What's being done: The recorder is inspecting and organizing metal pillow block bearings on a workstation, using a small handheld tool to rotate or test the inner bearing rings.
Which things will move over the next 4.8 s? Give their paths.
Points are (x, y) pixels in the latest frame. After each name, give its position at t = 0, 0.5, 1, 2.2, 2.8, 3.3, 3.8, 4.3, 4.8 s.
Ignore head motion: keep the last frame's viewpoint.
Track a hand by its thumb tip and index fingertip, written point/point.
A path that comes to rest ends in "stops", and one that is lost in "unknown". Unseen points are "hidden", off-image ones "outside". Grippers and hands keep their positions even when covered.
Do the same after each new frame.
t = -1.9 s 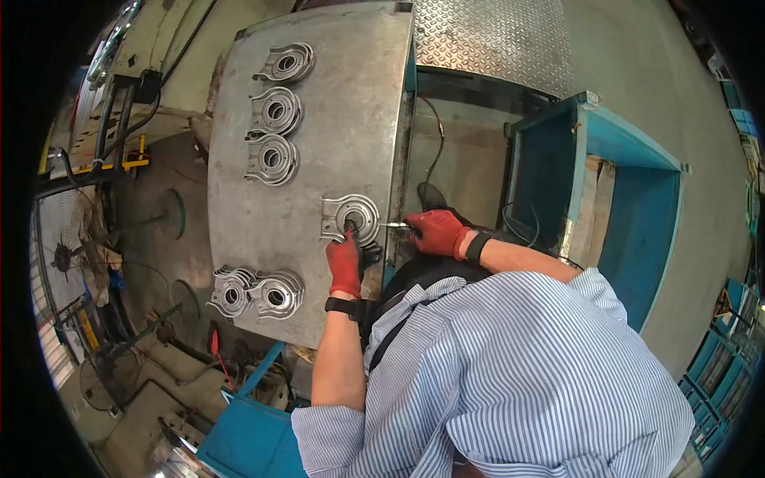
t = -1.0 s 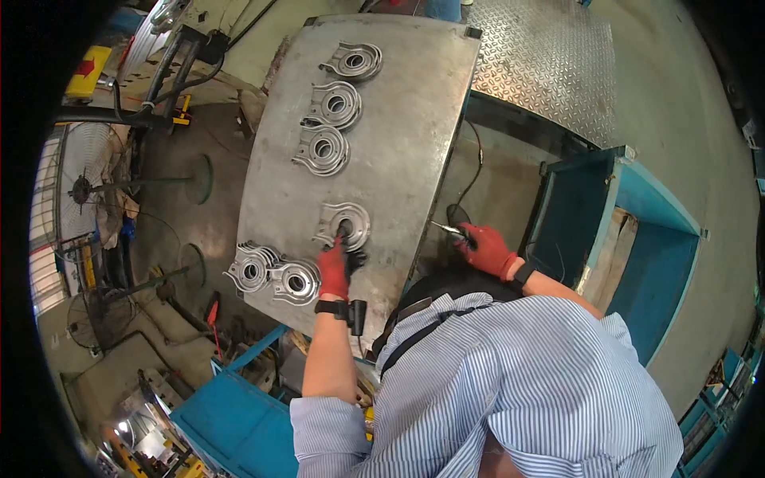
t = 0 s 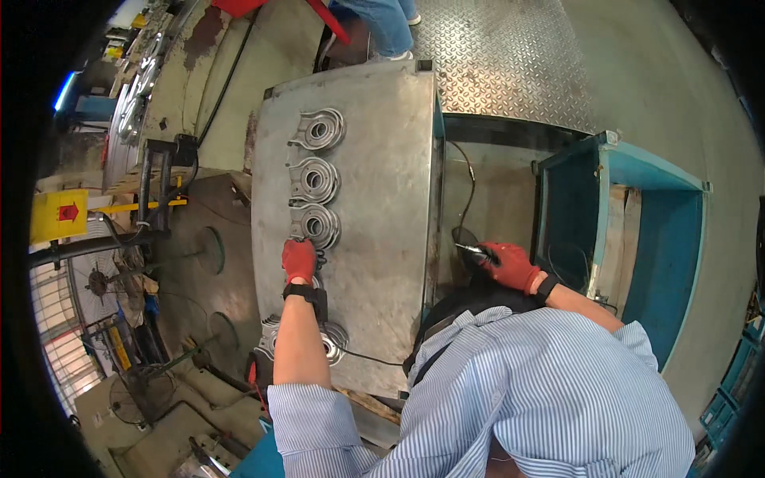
small handheld air grinder: (480, 252) (464, 264) (443, 282) (441, 281) (439, 279) (440, 278) (443, 275) (462, 268) (476, 254)
metal bearing housing: (313, 225) (370, 267) (397, 275) (396, 272) (395, 272) (395, 271) (397, 271) (348, 288) (298, 283)
left hand: (305, 237)/(299, 242) (361, 281)/(358, 290) (392, 280)/(383, 293) (391, 277)/(386, 276) (393, 277)/(388, 276) (390, 276)/(386, 275) (396, 274)/(395, 276) (349, 293)/(349, 292) (298, 279)/(284, 288)
right hand: (482, 264)/(481, 244) (467, 276)/(464, 256) (448, 291)/(444, 274) (444, 291)/(448, 278) (443, 289)/(446, 277) (443, 289)/(447, 277) (447, 288)/(449, 274) (461, 280)/(461, 259) (478, 267)/(478, 246)

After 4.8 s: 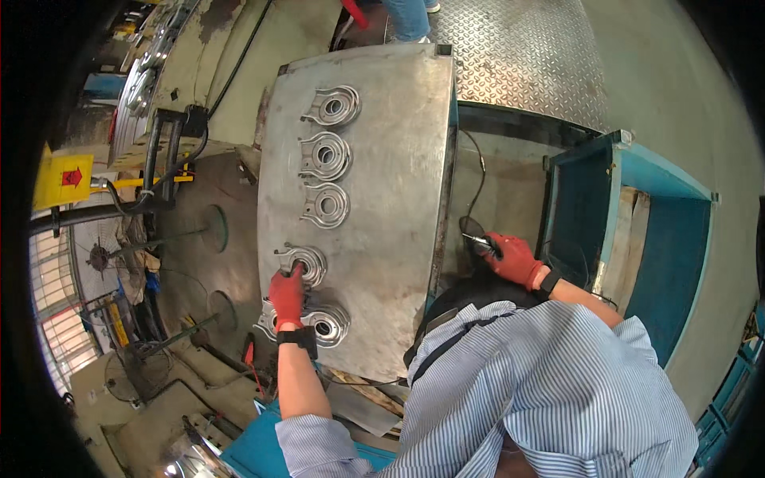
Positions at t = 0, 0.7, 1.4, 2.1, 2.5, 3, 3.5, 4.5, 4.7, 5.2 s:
small handheld air grinder: (484, 243) (482, 246) (445, 266) (442, 264) (442, 263) (442, 266) (454, 257) (493, 232) (507, 231) (510, 230)
metal bearing housing: (325, 204) (351, 224) (395, 258) (396, 257) (396, 257) (396, 256) (391, 261) (294, 269) stops
metal bearing housing: (324, 155) (324, 155) (324, 155) (324, 155) (324, 155) (324, 155) (324, 155) (324, 155) (314, 169) (349, 180)
left hand: (302, 260)/(287, 269) (347, 243)/(350, 248) (394, 262)/(394, 278) (396, 263)/(398, 272) (395, 261)/(399, 275) (396, 260)/(400, 276) (384, 269)/(384, 272) (317, 191)/(319, 202) (314, 175)/(313, 180) (331, 198)/(329, 204)
right hand: (486, 256)/(487, 234) (483, 258)/(485, 238) (448, 276)/(450, 262) (445, 275)/(448, 262) (445, 275)/(446, 259) (445, 275)/(448, 262) (454, 271)/(451, 252) (495, 245)/(498, 226) (508, 242)/(512, 226) (507, 241)/(509, 225)

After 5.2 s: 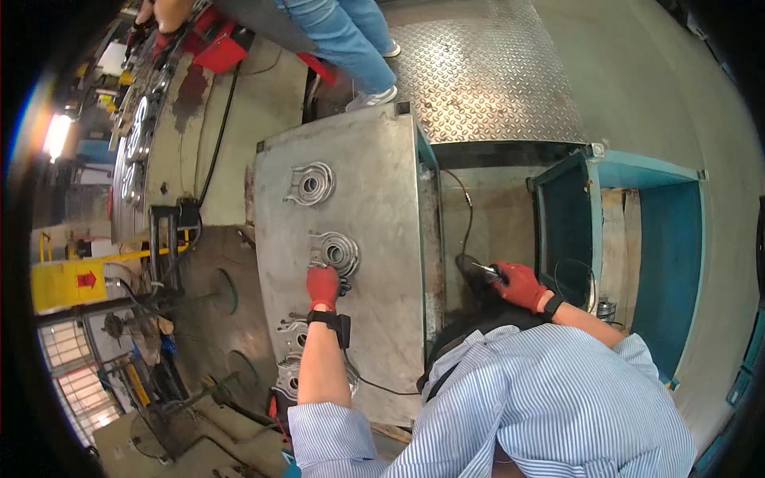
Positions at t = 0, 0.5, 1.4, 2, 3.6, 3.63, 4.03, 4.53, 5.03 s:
small handheld air grinder: (493, 272) (467, 291) (440, 322) (442, 319) (442, 318) (443, 315) (460, 300) (473, 286) (465, 294)
metal bearing housing: (335, 252) (369, 312) (396, 323) (397, 323) (392, 328) (385, 329) (296, 340) stops
metal bearing housing: hidden (337, 260) (337, 260) (337, 260) (337, 260) (337, 260) (337, 260) (339, 259) (374, 295)
left hand: (322, 269)/(322, 274) (368, 325)/(370, 332) (396, 327)/(394, 330) (396, 329)/(394, 328) (386, 334)/(389, 333) (381, 338)/(384, 335) (297, 349)/(301, 357) (333, 279)/(333, 288) (369, 312)/(372, 316)
right hand: (491, 284)/(492, 268) (470, 303)/(466, 285) (444, 332)/(443, 318) (445, 331)/(444, 317) (444, 329)/(441, 312) (444, 328)/(442, 311) (461, 311)/(460, 294) (474, 298)/(474, 280) (469, 308)/(466, 290)

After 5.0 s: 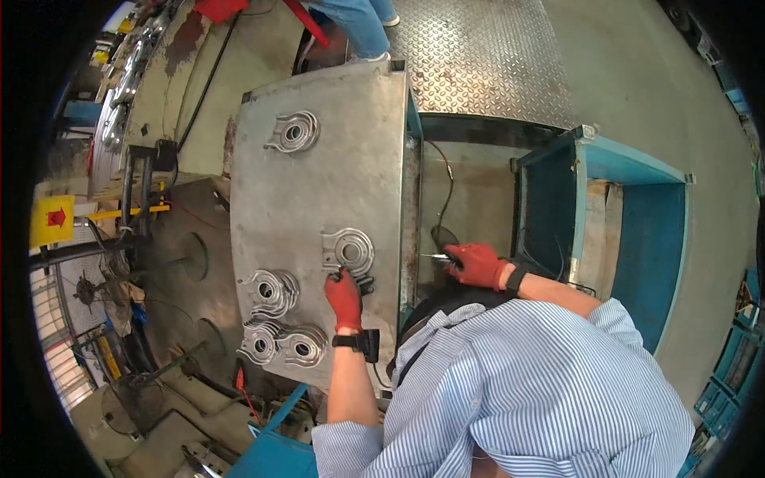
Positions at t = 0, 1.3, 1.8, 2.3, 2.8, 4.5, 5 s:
small handheld air grinder: (445, 257) (417, 279) (415, 280) (415, 280) (414, 278) (479, 239) (449, 255)
metal bearing housing: (349, 251) (370, 279) (369, 279) (369, 280) (370, 278) hidden (263, 295)
metal bearing housing: (293, 133) (293, 133) (293, 133) (293, 133) (293, 133) (289, 143) (371, 265)
left hand: (342, 270)/(345, 276) (370, 284)/(363, 280) (369, 285)/(362, 283) (369, 286)/(362, 283) (370, 284)/(363, 280) (282, 159)/(288, 165) (366, 282)/(369, 291)
right hand: (447, 271)/(445, 253) (420, 289)/(424, 278) (418, 290)/(422, 278) (416, 292)/(420, 279) (418, 290)/(420, 276) (476, 250)/(479, 236) (452, 270)/(452, 251)

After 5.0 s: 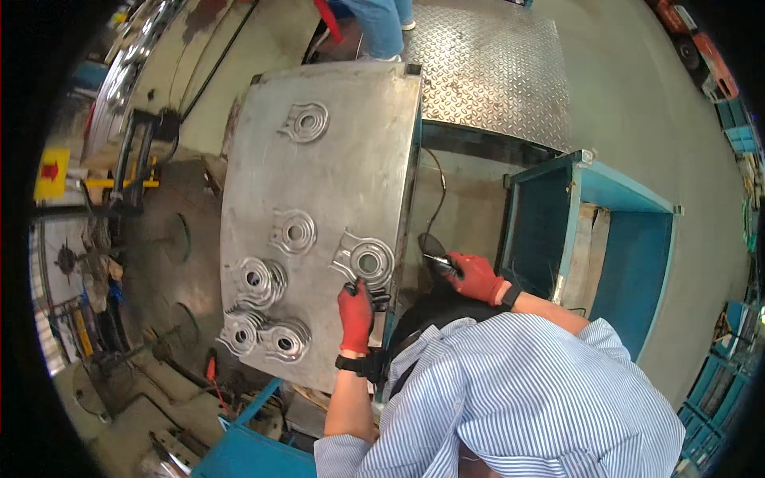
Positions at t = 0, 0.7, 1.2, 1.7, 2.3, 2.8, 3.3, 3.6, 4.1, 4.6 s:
small handheld air grinder: (443, 261) (414, 282) (409, 283) (410, 283) (412, 282) (412, 280) (442, 253) (446, 241) (466, 236) (489, 239)
metal bearing housing: (366, 262) (367, 278) (367, 278) (366, 281) (366, 277) (365, 281) (316, 261) (284, 239) hidden hidden
left hand: (357, 278)/(359, 288) (367, 276)/(364, 294) (365, 278)/(362, 295) (363, 278)/(361, 297) (361, 279)/(363, 296) (362, 281)/(363, 299) (312, 265)/(323, 268) (283, 249)/(293, 257) (300, 148)/(302, 160) (301, 145)/(296, 152)
right hand: (445, 275)/(446, 256) (419, 293)/(421, 277) (413, 294)/(417, 281) (412, 295)/(416, 282) (413, 294)/(416, 280) (415, 295)/(416, 277) (441, 266)/(441, 246) (447, 254)/(447, 235) (464, 247)/(466, 231) (482, 248)/(486, 235)

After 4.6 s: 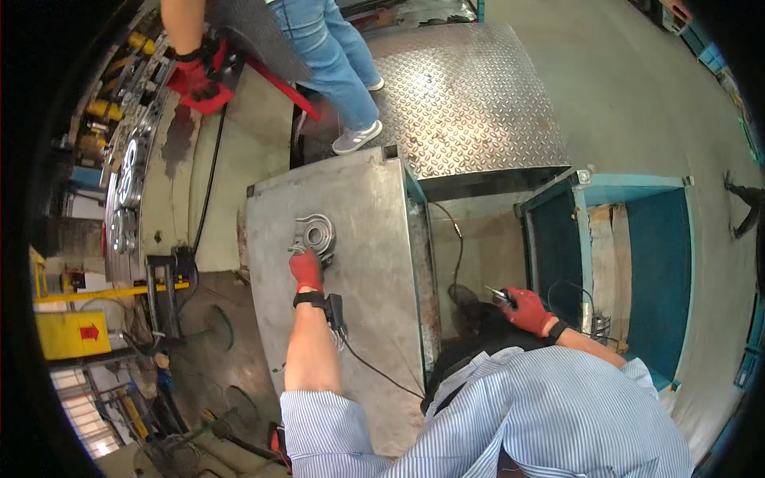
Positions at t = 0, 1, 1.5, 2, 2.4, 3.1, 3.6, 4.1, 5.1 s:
small handheld air grinder: (504, 296) (451, 360) (436, 357) (419, 360) (422, 364) (438, 361) (439, 358) (452, 345) (442, 272)
metal bearing housing: (313, 235) (393, 369) (395, 359) (382, 359) (383, 366) (395, 361) (394, 360) (394, 365) (318, 339)
left hand: (309, 250)/(307, 256) (392, 374)/(396, 386) (393, 362)/(394, 363) (387, 370)/(380, 364) (389, 361)/(386, 348) (397, 364)/(394, 375) (397, 364)/(395, 373) (392, 368)/(396, 372) (320, 350)/(327, 346)
right hand: (499, 307)/(501, 293) (456, 370)/(450, 353) (440, 369)/(437, 355) (427, 365)/(425, 355) (435, 366)/(431, 356) (440, 373)/(440, 357) (442, 370)/(440, 353) (456, 356)/(455, 340) (444, 285)/(439, 269)

